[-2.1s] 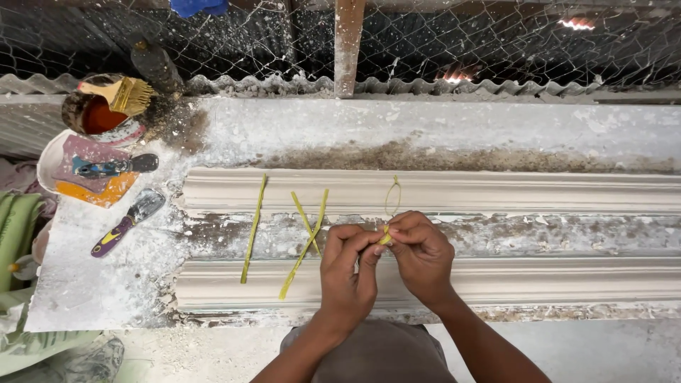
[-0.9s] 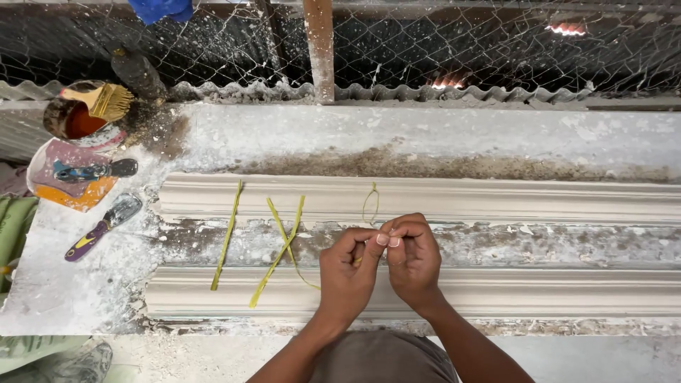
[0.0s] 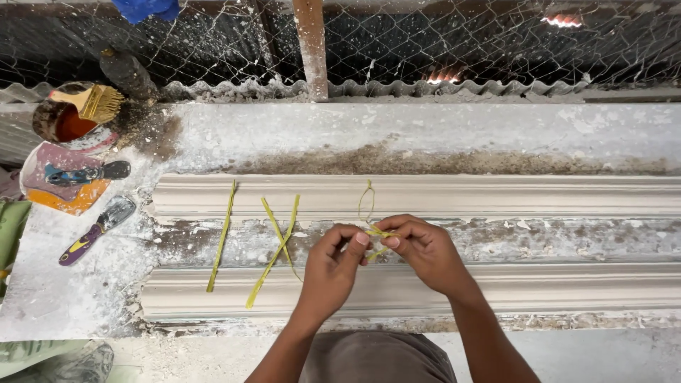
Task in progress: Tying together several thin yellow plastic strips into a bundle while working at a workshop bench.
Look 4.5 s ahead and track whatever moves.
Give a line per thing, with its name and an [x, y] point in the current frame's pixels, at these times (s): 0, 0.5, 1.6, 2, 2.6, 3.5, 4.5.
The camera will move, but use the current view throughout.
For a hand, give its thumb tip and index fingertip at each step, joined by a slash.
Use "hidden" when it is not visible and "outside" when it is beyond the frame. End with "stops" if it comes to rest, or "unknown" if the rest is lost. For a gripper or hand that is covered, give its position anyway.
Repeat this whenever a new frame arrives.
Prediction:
yellow plastic strip: [376, 238] [389, 249] [404, 249] [367, 251] [396, 244] [391, 242] [381, 247]
left hand: [365, 241]/[373, 241] [374, 264]/[375, 268] [377, 265]/[393, 273] [363, 231]/[355, 238] [399, 280]/[395, 281] [391, 276]/[393, 283] [367, 268]/[365, 268]
right hand: [393, 240]/[384, 241] [417, 242]/[405, 247] [422, 226]/[424, 229] [392, 258]/[401, 262] [415, 228]/[417, 232] [410, 235]/[410, 238] [403, 238]/[404, 241]

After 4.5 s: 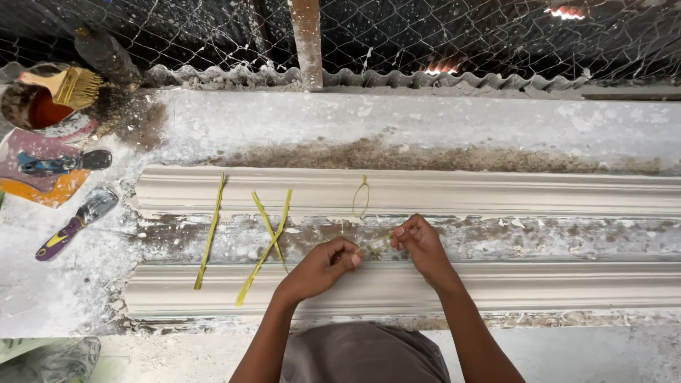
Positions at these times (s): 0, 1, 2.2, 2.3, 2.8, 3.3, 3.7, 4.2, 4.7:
yellow plastic strip: [375, 240] [352, 194] [333, 207] [339, 212] [336, 207] stops
yellow plastic strip: [267, 249] [267, 249] [267, 249] [267, 249] [259, 249] [268, 230] [314, 265] [298, 234] [300, 238]
knotted yellow plastic loop: [362, 197] [362, 197] [326, 203] [339, 206] [351, 219] stops
left hand: [360, 263]/[358, 262] [339, 206]/[334, 207] [308, 216]/[306, 213] [322, 218]/[321, 216] [288, 224]/[282, 222] [294, 228]/[292, 223] [304, 280]/[316, 282] [294, 255]/[304, 260] [299, 253]/[307, 260]
right hand: [397, 231]/[398, 234] [403, 236]/[395, 232] [372, 243]/[369, 237] [377, 243]/[372, 236] [375, 232]/[376, 219] [345, 231]/[342, 222] [367, 199]/[352, 211] [330, 223]/[321, 232] [320, 231]/[305, 230]

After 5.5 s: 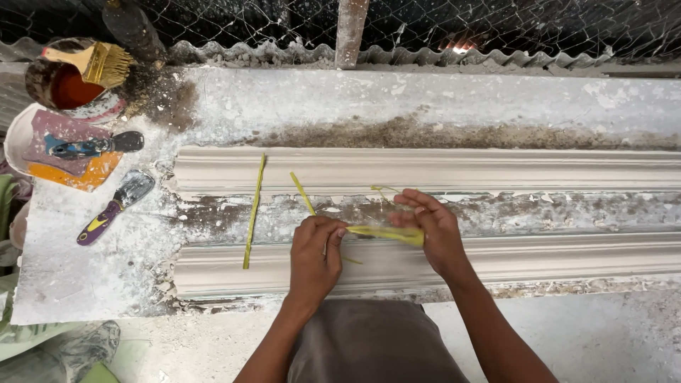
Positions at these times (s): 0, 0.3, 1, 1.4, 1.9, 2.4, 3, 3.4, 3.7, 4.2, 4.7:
yellow plastic strip: [381, 233] [398, 213] [373, 227] [390, 273] [377, 258] [372, 253] [375, 243] [374, 249] [374, 249] [374, 241] [367, 248]
left hand: [340, 230]/[344, 224] [368, 233]/[369, 230] [378, 271]/[382, 258] [396, 293]/[401, 293] [375, 270]/[381, 267] [368, 240]/[373, 245] [374, 252]/[374, 244] [370, 255]/[374, 250] [370, 251]/[375, 250] [372, 242]/[372, 244] [373, 250]/[372, 246]
right hand: [409, 212]/[394, 201] [371, 231]/[356, 222] [384, 245]/[377, 247] [390, 290]/[389, 292] [383, 270]/[376, 267] [373, 252]/[373, 244] [378, 247]/[385, 245] [379, 246]/[375, 242] [376, 247]/[373, 241] [376, 246]/[375, 241] [381, 243]/[378, 239]

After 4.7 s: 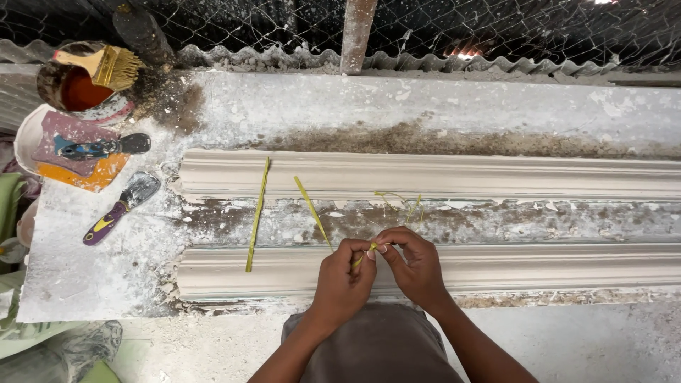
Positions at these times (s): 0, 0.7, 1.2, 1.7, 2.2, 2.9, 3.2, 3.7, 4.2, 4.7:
yellow plastic strip: [366, 252] [383, 247] [386, 246] [379, 247] [377, 250] [358, 248] [386, 234] [363, 249] [404, 251] [352, 239]
left hand: [373, 254]/[371, 250] [372, 254]/[376, 249] [373, 251]/[376, 253] [371, 256]/[375, 267] [364, 271]/[375, 268] [345, 225]/[352, 220] [357, 254]/[363, 261] [359, 221]/[349, 223] [396, 279]/[403, 284] [355, 234]/[348, 223]
right hand: [381, 248]/[378, 243] [375, 257]/[368, 243] [380, 250]/[372, 243] [396, 254]/[391, 261] [400, 250]/[386, 246] [387, 261]/[401, 265] [419, 223]/[424, 228] [379, 275]/[387, 275] [420, 237]/[422, 242] [385, 263]/[388, 265]

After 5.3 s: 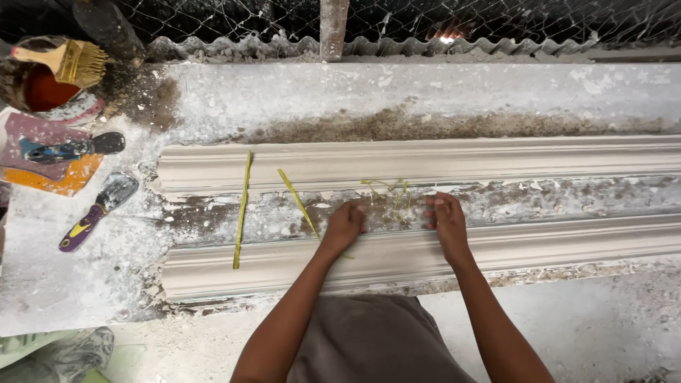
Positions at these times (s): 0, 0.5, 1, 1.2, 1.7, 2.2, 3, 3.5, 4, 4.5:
yellow plastic strip: [306, 217] [312, 206] [425, 210] [452, 252] [522, 227] [620, 207] [629, 191] [619, 190] [680, 159] [675, 151]
left hand: [363, 207]/[362, 209] [320, 215]/[313, 205] [380, 254]/[391, 241] [377, 274]/[402, 266] [379, 236]/[386, 239] [414, 222]/[416, 223] [410, 218]/[416, 204] [400, 228]/[422, 206] [399, 217]/[406, 209] [425, 216]/[425, 212]
right hand: [439, 199]/[436, 193] [406, 227]/[403, 218] [398, 202]/[383, 206] [414, 196]/[409, 204] [425, 201]/[413, 212] [421, 209]/[395, 207] [406, 222]/[398, 232] [410, 222]/[407, 235] [453, 196]/[432, 192] [423, 209]/[406, 205]

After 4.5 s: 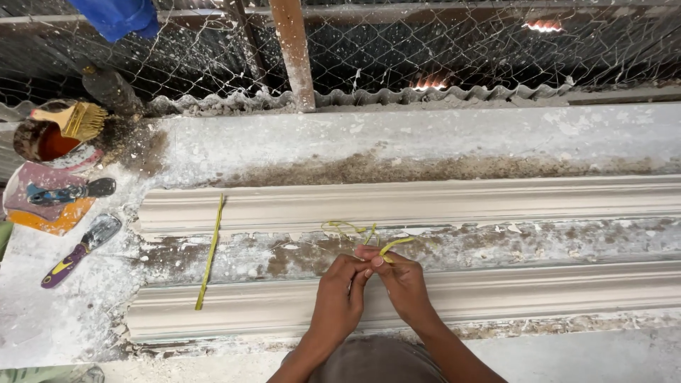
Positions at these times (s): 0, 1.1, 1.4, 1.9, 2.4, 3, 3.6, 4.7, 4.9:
yellow plastic strip: [389, 248] [369, 292] [387, 302] [370, 284] [379, 280] [379, 273] [375, 274] [362, 273] [366, 273]
left hand: [368, 270]/[370, 266] [393, 335]/[396, 341] [385, 322]/[389, 321] [365, 271]/[370, 277] [374, 277]/[375, 275] [375, 280]/[376, 271] [365, 270]/[367, 271] [370, 262]/[370, 264] [374, 274]/[370, 267]
right hand: [375, 261]/[361, 256] [393, 338]/[387, 332] [388, 321]/[389, 321] [377, 273]/[379, 270] [381, 286]/[388, 279] [382, 276]/[387, 272] [375, 271]/[375, 262] [378, 266]/[377, 261] [381, 268]/[381, 262]

